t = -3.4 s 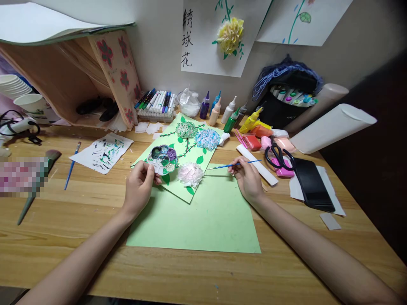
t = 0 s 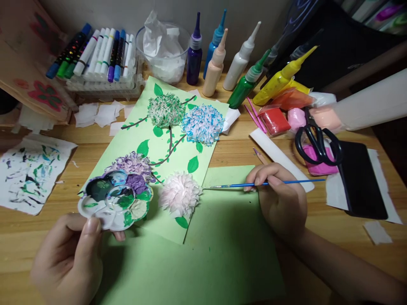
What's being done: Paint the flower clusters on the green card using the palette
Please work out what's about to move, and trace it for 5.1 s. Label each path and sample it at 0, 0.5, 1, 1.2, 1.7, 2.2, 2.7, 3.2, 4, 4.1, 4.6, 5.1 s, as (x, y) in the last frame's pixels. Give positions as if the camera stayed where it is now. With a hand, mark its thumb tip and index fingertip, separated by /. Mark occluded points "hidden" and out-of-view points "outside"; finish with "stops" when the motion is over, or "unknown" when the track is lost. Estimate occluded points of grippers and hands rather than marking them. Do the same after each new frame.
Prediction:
flower-shaped paint palette: (116, 200) (123, 198) (140, 212) (138, 211) (140, 210) (138, 206) stops
thin blue paintbrush: (264, 185) (274, 188) (230, 268) (224, 263) (231, 234) (246, 208) (249, 175) (246, 176) (247, 174) (248, 177) (248, 176) (255, 177)
left hand: (104, 216)/(100, 235) (106, 219)/(108, 234) (122, 227)/(127, 241) (122, 227)/(126, 242) (123, 224)/(127, 240) (120, 223)/(123, 238) (118, 226)/(121, 242) (120, 228)/(123, 244) (119, 225)/(122, 244) stops
right hand: (265, 176)/(259, 187) (279, 183)/(265, 191) (233, 270)/(208, 267) (224, 264)/(201, 263) (233, 234)/(211, 230) (263, 204)/(237, 202) (265, 166)/(245, 174) (257, 167)/(240, 174) (266, 166)/(246, 172) (266, 167)/(246, 174) (261, 168)/(242, 174) (272, 173)/(249, 178)

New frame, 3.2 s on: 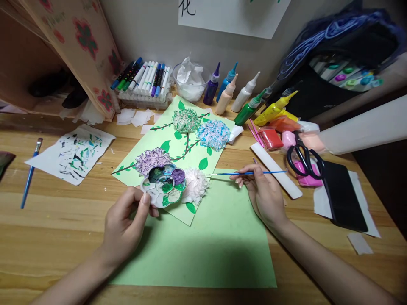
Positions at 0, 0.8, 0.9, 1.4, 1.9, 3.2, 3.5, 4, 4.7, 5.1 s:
flower-shaped paint palette: (164, 186) (163, 185) (163, 185) (163, 185) (164, 184) (160, 179) stops
thin blue paintbrush: (247, 174) (248, 172) (248, 174) (249, 173) (253, 174) (258, 187) (259, 194) (259, 200) (265, 206) (261, 203)
left hand: (149, 197)/(150, 210) (148, 196)/(150, 209) (148, 196)/(150, 209) (148, 196)/(149, 209) (148, 195)/(150, 208) (149, 191)/(149, 203) stops
right hand: (256, 167)/(242, 173) (262, 166)/(247, 171) (262, 166)/(247, 172) (258, 167)/(244, 173) (266, 171)/(249, 174) (272, 183)/(253, 187) (269, 190)/(249, 195) (268, 198)/(245, 200) (275, 203)/(252, 206) (270, 201)/(249, 205)

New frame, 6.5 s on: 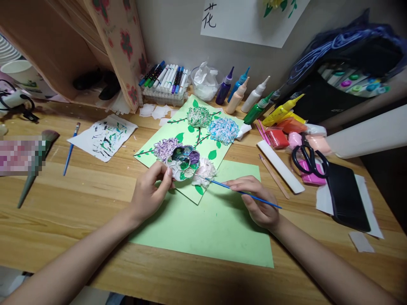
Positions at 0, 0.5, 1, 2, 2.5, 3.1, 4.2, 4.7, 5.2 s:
flower-shaped paint palette: (183, 163) (184, 163) (182, 162) (174, 156) stops
thin blue paintbrush: (242, 191) (239, 193) (254, 181) (255, 172) stops
left hand: (171, 171)/(169, 181) (172, 172)/(171, 183) (170, 171)/(169, 181) (164, 165)/(162, 175) stops
right hand: (243, 196)/(231, 191) (241, 197)/(230, 192) (263, 180)/(250, 179) (263, 166)/(258, 170) (268, 164)/(262, 168) (263, 165)/(260, 169) (266, 164)/(262, 168) stops

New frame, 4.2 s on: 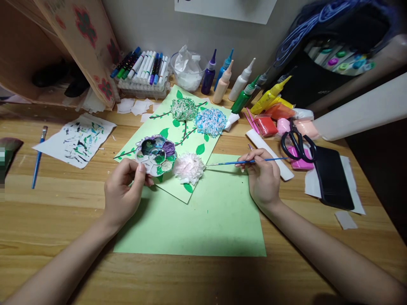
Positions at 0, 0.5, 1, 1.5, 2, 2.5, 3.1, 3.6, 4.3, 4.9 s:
flower-shaped paint palette: (156, 156) (156, 156) (155, 156) (155, 156) (155, 156) (155, 156) (156, 156) (147, 151) (144, 157) (150, 159)
thin blue paintbrush: (247, 162) (246, 164) (246, 165) (248, 168) (247, 170) (247, 166) (245, 166) (251, 160) (171, 151) (177, 153)
left hand: (145, 168)/(143, 178) (145, 167)/(144, 177) (144, 167)/(143, 177) (145, 167)/(143, 177) (145, 166)/(144, 177) (145, 167)/(144, 177) (145, 167)/(144, 177) (136, 162)/(137, 174) (137, 163)/(138, 176) (142, 165)/(141, 177)
right hand: (254, 156)/(250, 160) (253, 157)/(249, 162) (256, 157)/(250, 164) (255, 162)/(249, 169) (257, 163)/(251, 170) (256, 160)/(250, 166) (254, 157)/(248, 165) (266, 154)/(256, 161) (161, 144)/(167, 165) (169, 147)/(171, 165)

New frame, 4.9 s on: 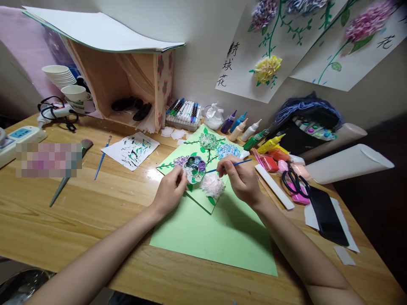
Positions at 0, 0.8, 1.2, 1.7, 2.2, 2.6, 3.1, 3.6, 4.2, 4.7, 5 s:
thin blue paintbrush: (226, 166) (249, 154) (236, 159) (234, 159) (238, 162) (247, 158) (247, 157) (234, 166) (235, 160) (239, 158) (246, 160)
right hand: (225, 161)/(218, 174) (257, 143)/(240, 158) (240, 143)/(236, 160) (237, 145)/(233, 163) (239, 145)/(235, 165) (244, 144)/(238, 163) (255, 144)/(241, 159) (237, 154)/(228, 171) (233, 151)/(230, 168) (235, 149)/(231, 165) (253, 146)/(239, 162)

